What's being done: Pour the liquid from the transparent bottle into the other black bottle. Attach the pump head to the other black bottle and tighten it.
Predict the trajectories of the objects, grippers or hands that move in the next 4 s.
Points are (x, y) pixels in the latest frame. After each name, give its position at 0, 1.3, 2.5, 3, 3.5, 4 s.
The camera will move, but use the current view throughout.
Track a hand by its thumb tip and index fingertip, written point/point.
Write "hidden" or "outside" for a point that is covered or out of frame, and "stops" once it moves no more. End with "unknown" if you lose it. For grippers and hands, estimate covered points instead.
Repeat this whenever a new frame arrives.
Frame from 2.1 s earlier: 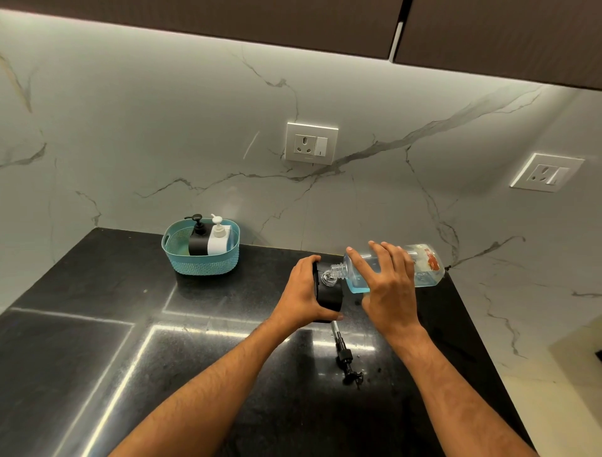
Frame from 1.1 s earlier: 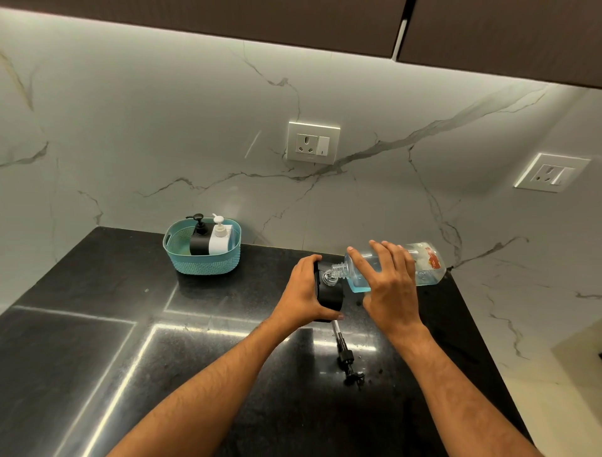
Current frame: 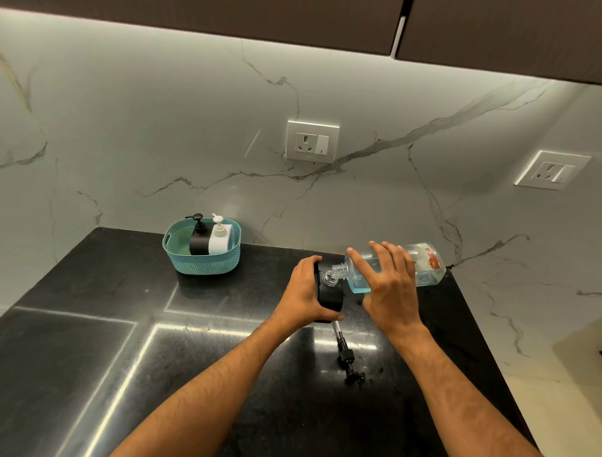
black dispenser bottle: (330, 291) (327, 291) (308, 313) stops
transparent bottle of blue liquid: (392, 267) (377, 276) (388, 311) stops
left hand: (344, 316)/(319, 258) (344, 317)/(319, 260) (325, 338)/(302, 285) stops
right hand: (377, 288)/(360, 247) (362, 292)/(388, 254) (373, 315)/(404, 288) (373, 315)/(412, 286) (377, 316)/(421, 285) (371, 317)/(406, 285)

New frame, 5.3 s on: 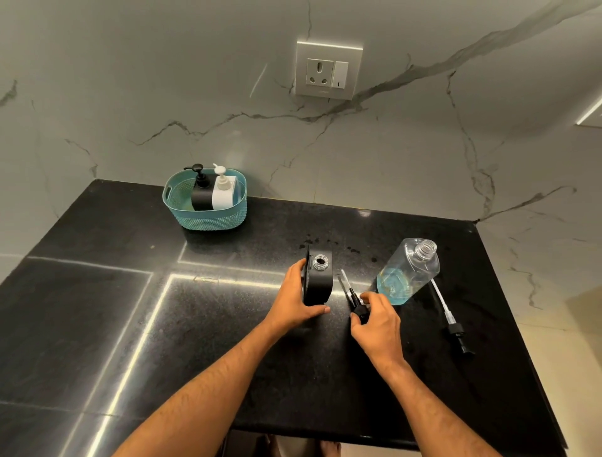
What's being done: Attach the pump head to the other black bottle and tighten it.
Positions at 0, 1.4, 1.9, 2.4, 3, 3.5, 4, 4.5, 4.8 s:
black pump head with short tube: (359, 309) (348, 248) (328, 250) (321, 252) stops
left hand: (331, 310)/(307, 260) (331, 295)/(308, 242) stops
right hand: (353, 318)/(359, 299) (338, 256)/(346, 239) (324, 261)/(329, 236) (319, 266)/(320, 243) (318, 263)/(316, 228) (311, 272)/(322, 223) (328, 270)/(326, 225) (328, 270)/(321, 224) (326, 270)/(321, 235)

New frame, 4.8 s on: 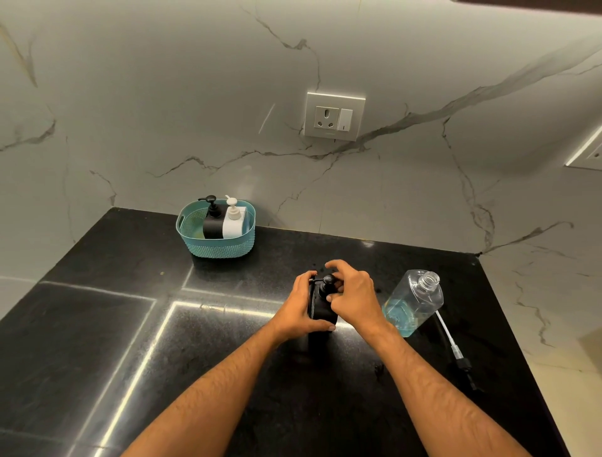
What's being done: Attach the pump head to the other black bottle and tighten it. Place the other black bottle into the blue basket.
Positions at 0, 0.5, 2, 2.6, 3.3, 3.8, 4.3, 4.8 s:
left hand: (336, 327)/(316, 272) (335, 326)/(318, 272) (329, 325)/(317, 273) (335, 328)/(311, 268) (361, 319)/(322, 259) (403, 340)/(376, 277) (428, 340)/(396, 277) (437, 331)/(405, 271)
right hand: (331, 299)/(327, 265) (322, 299)/(324, 280) (310, 312)/(329, 281) (315, 305)/(343, 276) (362, 316)/(383, 288) (399, 330)/(412, 312) (454, 352)/(463, 342) (454, 366)/(468, 352)

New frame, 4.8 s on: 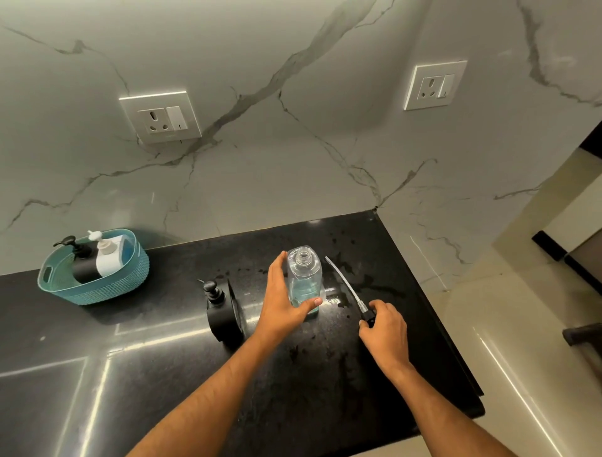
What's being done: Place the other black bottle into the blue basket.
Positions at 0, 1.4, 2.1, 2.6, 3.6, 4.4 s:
black pump head with long tube: (368, 316) (358, 208) (344, 190) (341, 190) (311, 235) (306, 248)
left hand: (325, 301)/(287, 253) (318, 288)/(294, 249) stops
right hand: (360, 322)/(370, 305) (347, 217)/(379, 197) (332, 198)/(356, 183) (331, 199)/(354, 183) (303, 244)/(311, 228) (298, 260)/(304, 242)

